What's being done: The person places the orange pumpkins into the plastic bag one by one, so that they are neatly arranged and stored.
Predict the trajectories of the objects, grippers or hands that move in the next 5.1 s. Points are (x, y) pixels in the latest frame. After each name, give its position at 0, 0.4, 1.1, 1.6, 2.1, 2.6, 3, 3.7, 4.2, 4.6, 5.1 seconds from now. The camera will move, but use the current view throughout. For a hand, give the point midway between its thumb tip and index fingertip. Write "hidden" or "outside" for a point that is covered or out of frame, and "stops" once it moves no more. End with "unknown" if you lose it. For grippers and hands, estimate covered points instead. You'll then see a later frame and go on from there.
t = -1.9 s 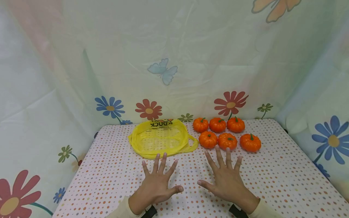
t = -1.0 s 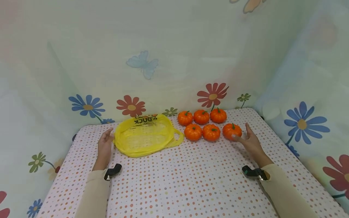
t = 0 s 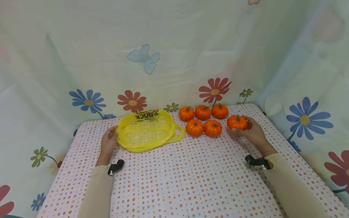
small orange pumpkin: (237, 123) (223, 116) (161, 120) (137, 121) (131, 123) stops
right hand: (245, 122) (232, 114) (168, 117) (144, 119) (140, 122) (139, 122) (141, 124) (150, 120) (233, 114) (225, 125) (224, 126)

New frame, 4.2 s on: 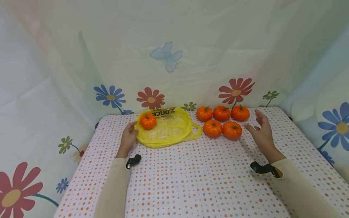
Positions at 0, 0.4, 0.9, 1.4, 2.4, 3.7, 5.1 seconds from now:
small orange pumpkin: (232, 130) (232, 130) (234, 129) (221, 113) (165, 117) stops
right hand: (255, 116) (245, 128) (244, 128) (230, 112) (173, 114) (225, 120) (223, 126)

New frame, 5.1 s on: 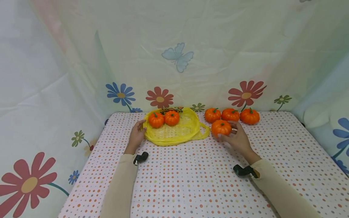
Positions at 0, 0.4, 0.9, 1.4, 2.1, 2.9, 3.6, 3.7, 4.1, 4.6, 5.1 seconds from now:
small orange pumpkin: (221, 128) (212, 125) (192, 116) (188, 116) stops
small orange pumpkin: (213, 115) (213, 115) (213, 115) (213, 115) (213, 115) (212, 113) (211, 114) (210, 115) (209, 116) (211, 117) (203, 118)
right hand: (231, 128) (220, 124) (202, 115) (197, 115) (198, 115) (223, 114) (221, 115) (221, 116) (220, 116) (221, 116) (212, 118)

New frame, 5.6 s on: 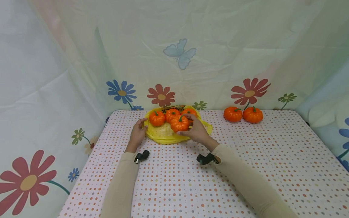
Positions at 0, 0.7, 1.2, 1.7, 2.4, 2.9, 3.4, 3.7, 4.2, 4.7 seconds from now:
small orange pumpkin: (179, 124) (161, 131) stops
small orange pumpkin: (233, 114) (233, 114) (233, 114) (233, 114) (232, 113) (222, 112) (197, 120) (183, 126) (178, 129) (178, 129)
right hand: (188, 123) (169, 129) (177, 127) (240, 111) (243, 112) (233, 111) (205, 120) (192, 125) (187, 128) (211, 120)

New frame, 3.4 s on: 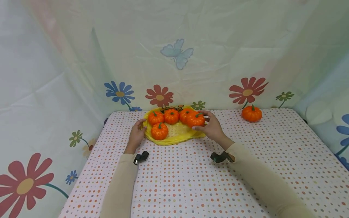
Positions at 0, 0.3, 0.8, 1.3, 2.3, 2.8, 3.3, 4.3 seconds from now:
small orange pumpkin: (195, 120) (182, 126) (177, 129) stops
small orange pumpkin: (251, 114) (251, 114) (251, 114) (251, 114) (251, 113) (239, 112) (203, 124) (195, 127)
right hand: (204, 119) (191, 125) (186, 128) (209, 120) (263, 112) (249, 111) (213, 122) unknown

